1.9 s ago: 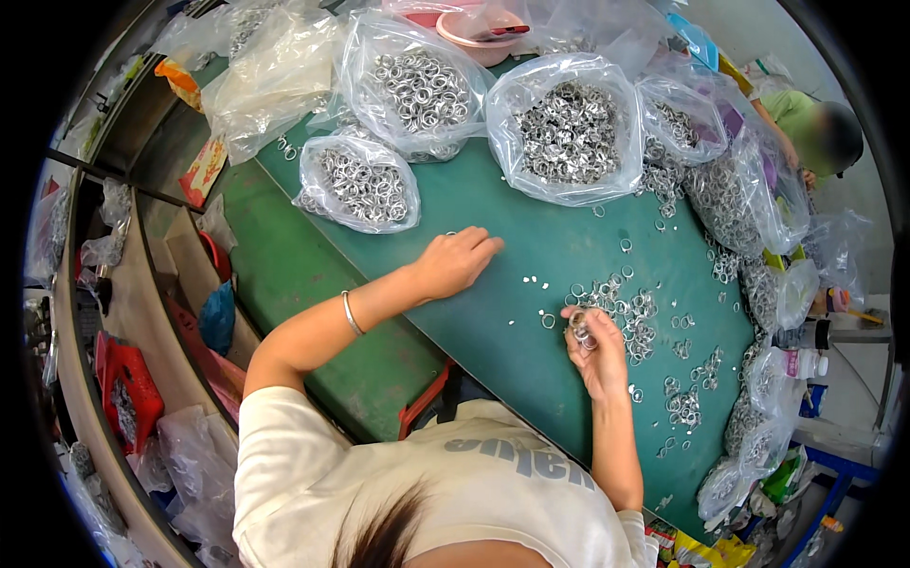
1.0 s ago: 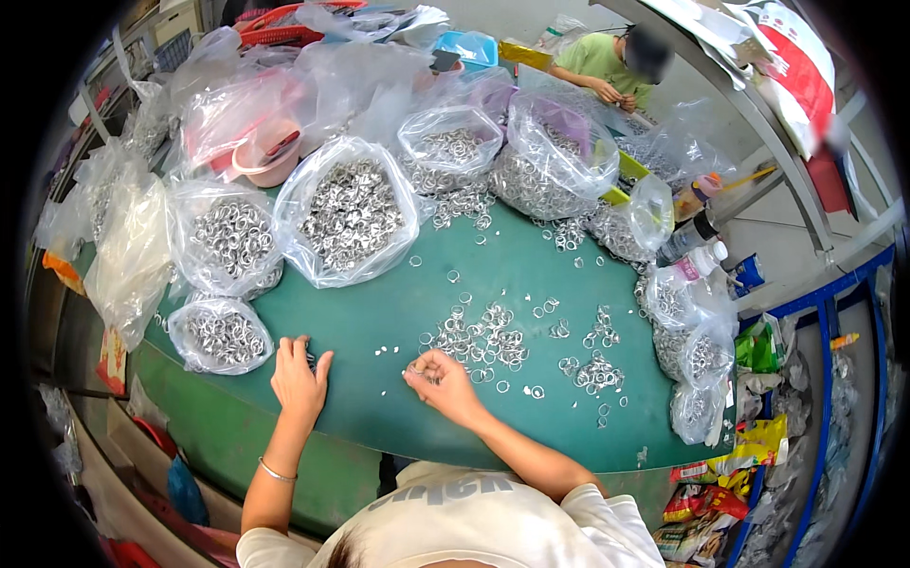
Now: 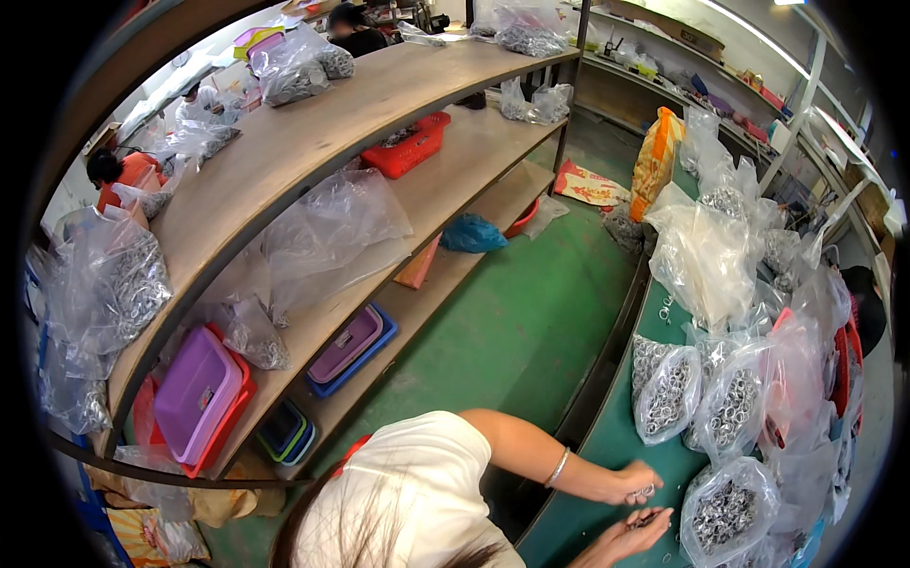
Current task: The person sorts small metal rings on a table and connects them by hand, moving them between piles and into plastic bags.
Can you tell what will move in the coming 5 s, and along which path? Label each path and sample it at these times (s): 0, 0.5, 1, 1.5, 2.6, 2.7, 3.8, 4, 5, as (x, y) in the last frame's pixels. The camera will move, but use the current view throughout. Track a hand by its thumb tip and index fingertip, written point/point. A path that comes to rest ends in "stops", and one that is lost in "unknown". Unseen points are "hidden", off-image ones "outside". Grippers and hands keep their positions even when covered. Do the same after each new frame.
small bunch of silver rings: (647, 520) (622, 531) hidden hidden hidden hidden hidden hidden hidden
small bunch of silver rings: (641, 493) (620, 523) hidden hidden hidden hidden hidden hidden hidden
left hand: (656, 484)/(659, 489) (640, 506)/(632, 517) (735, 382)/(746, 367) outside outside outside outside outside outside
right hand: (669, 511)/(656, 514) (631, 513)/(635, 518) outside outside unknown

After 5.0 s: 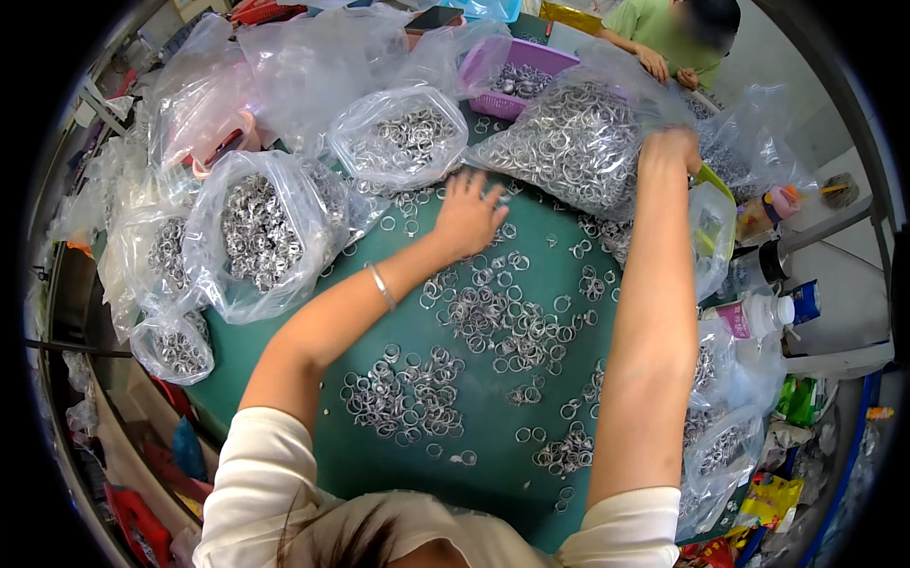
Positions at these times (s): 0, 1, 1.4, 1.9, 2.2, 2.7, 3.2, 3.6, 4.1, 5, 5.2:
large clear bag of metal rings: (576, 138) (568, 165) stops
pile of loose silver rings: (405, 393) (405, 393) (467, 394) (473, 402) (489, 410) (446, 416) (446, 416) (461, 406) (484, 381) stops
left hand: (503, 214)/(497, 190) (518, 353)/(538, 333) (478, 371)/(493, 340) (526, 355)/(542, 330) (481, 394)/(504, 353) (409, 539)/(439, 517) unknown
right hand: (655, 157)/(657, 153) (642, 165)/(666, 156) (527, 372)/(532, 338) (567, 335)/(574, 303) (550, 432)/(578, 381) (487, 458)/(504, 424) (499, 422)/(498, 405) (539, 428)/(590, 407) (553, 435)/(558, 423) (507, 426)/(511, 415) (519, 443)/(522, 435)

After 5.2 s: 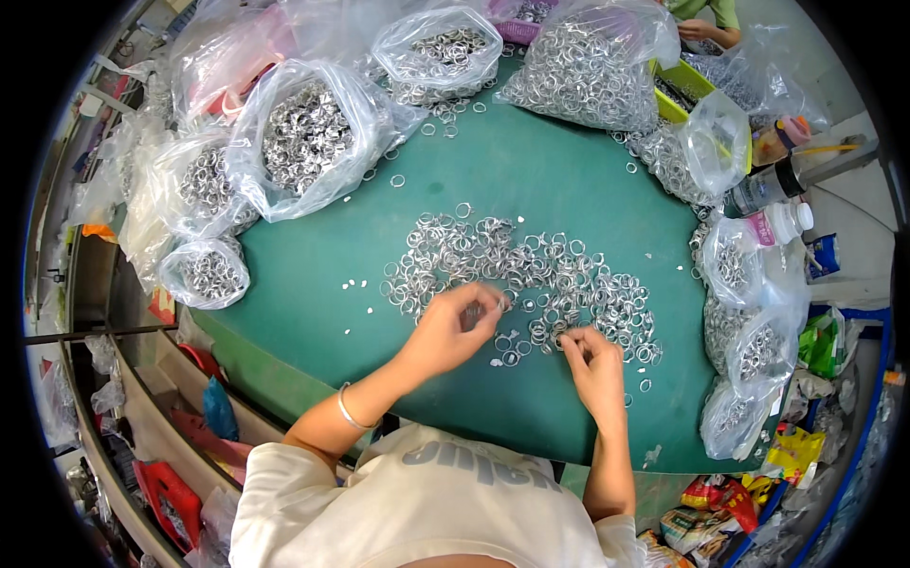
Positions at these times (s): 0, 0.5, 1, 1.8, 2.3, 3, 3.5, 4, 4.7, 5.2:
handful of silver rings: (580, 345) (553, 276) (632, 321) (650, 348) (647, 334) (649, 376) (655, 379) (624, 374) (624, 367) (614, 370)
handful of silver rings: (473, 312) (490, 281) (506, 250) hidden hidden (576, 312) hidden hidden hidden hidden
left hand: (497, 311)/(493, 308) (519, 266)/(523, 245) (520, 262)/(529, 243) (556, 283)/(560, 270) (589, 305)/(592, 286) (595, 325)/(595, 318) (572, 324)/(581, 308) (610, 327)/(615, 317) (571, 335)/(581, 316) (558, 298)/(561, 280)
right hand: (565, 339)/(568, 330) (547, 274)/(551, 244) (640, 315)/(633, 291) (627, 328)/(628, 333) (634, 317)/(640, 316) (638, 361)/(647, 347) (644, 363)/(643, 359) (616, 363)/(626, 351) (607, 351)/(618, 343) (601, 356)/(612, 353)

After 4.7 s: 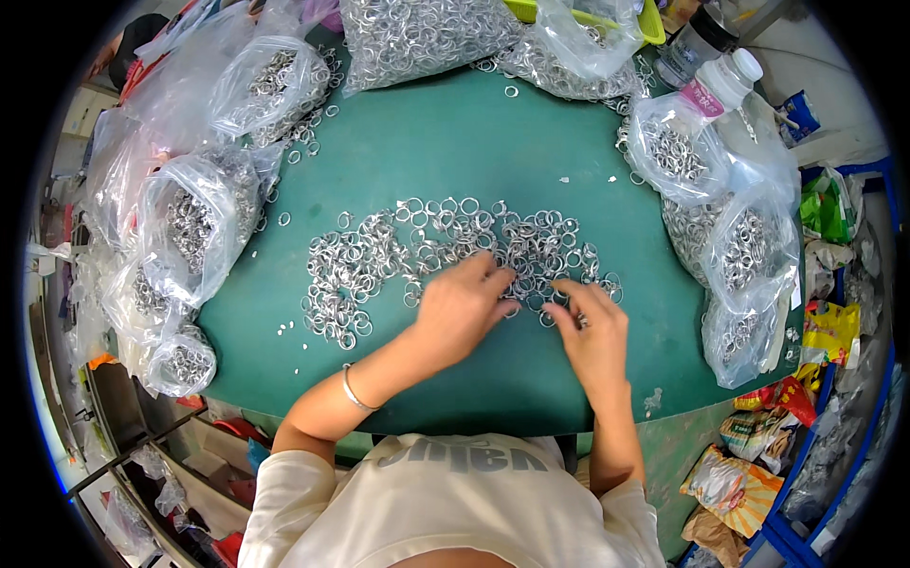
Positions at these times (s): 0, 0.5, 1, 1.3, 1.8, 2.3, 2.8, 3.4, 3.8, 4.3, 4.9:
handful of silver rings: (577, 317) (568, 324) (564, 316) (504, 251) (436, 254) (469, 261) (418, 286) (431, 292) (416, 312) (445, 294) (443, 297)
handful of silver rings: hidden hidden (403, 261) (391, 255) (370, 245) (351, 236) (361, 291) (350, 328) (349, 288) (382, 313) (371, 302)
left hand: (502, 301)/(503, 279) (471, 269)/(465, 248) (410, 264)/(404, 247) (392, 247)/(380, 217) (394, 232)/(386, 223) (365, 226)/(371, 225) (365, 288)/(375, 263) (365, 315)/(360, 299) (362, 292)/(368, 269) (401, 301)/(414, 297) (397, 312)/(407, 301)
right hand: (552, 305)/(561, 292) (549, 311)/(559, 305) (551, 290)/(545, 286) (472, 258)/(468, 243) (423, 258)/(421, 242) (453, 223)/(461, 236) (394, 289)/(384, 268) (399, 291)/(394, 285) (391, 308)/(388, 299) (415, 291)/(413, 287) (418, 294)/(414, 290)

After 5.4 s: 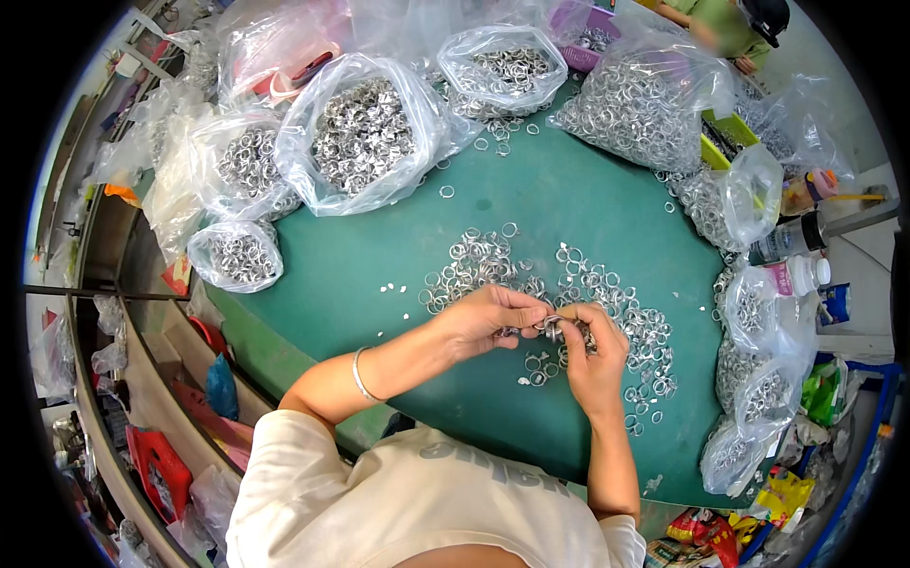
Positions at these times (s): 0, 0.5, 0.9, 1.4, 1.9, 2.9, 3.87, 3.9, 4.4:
handful of silver rings: (583, 337) (600, 367) (602, 385) (615, 393) (599, 392) (605, 386) (590, 398) stops
handful of silver rings: (512, 329) (534, 352) (524, 384) (536, 392) (550, 375) (529, 375) stops
left hand: (543, 312)/(552, 312) (564, 358)/(571, 348) (549, 362)/(563, 354) (567, 372)/(572, 359) (576, 378)/(584, 358) (556, 381)/(564, 367) (554, 376)/(554, 376) (554, 377)/(554, 376) (560, 378)/(566, 373)
right hand: (562, 322)/(563, 311) (585, 351)/(582, 342) (574, 374)/(573, 366) (588, 379)/(587, 371) (594, 381)/(597, 377) (582, 368)/(580, 362) (571, 377)/(569, 373) (572, 377)/(570, 373) (578, 374)/(577, 367)

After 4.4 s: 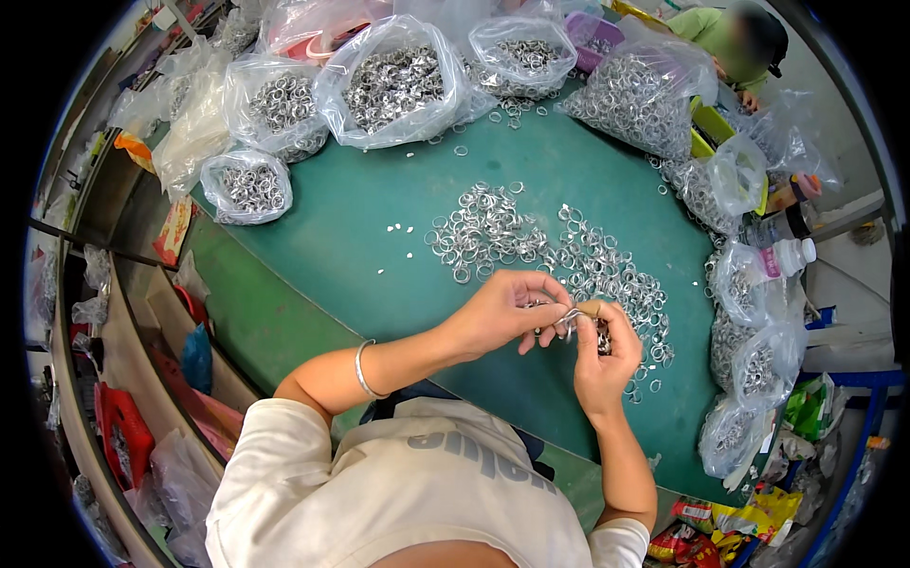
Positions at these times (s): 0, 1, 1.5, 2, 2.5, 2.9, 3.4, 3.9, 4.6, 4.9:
handful of silver rings: (600, 338) (592, 352) (588, 359) (592, 368) (586, 375) (588, 371) (588, 366) (583, 345) (598, 324) (603, 332)
handful of silver rings: (532, 305) (506, 332) (501, 337) (496, 342) (494, 350) (494, 354) (490, 362) (498, 278) (512, 313) (518, 328)
left hand: (567, 310)/(571, 311) (541, 341)/(547, 342) (532, 342)/(547, 342) (543, 342)/(548, 342) (538, 351)/(543, 354) (539, 354)/(539, 359) (538, 350)/(543, 344) (530, 282)/(536, 278) (598, 84)/(595, 92) (602, 7)/(598, 8)
right hand: (583, 315)/(582, 307) (564, 337)/(561, 331) (559, 341)/(556, 331) (564, 342)/(565, 333) (559, 350)/(563, 345) (554, 356)/(555, 351) (559, 347)/(549, 341) (588, 313)/(575, 310) (580, 317)/(584, 302) (584, 314)/(584, 303)

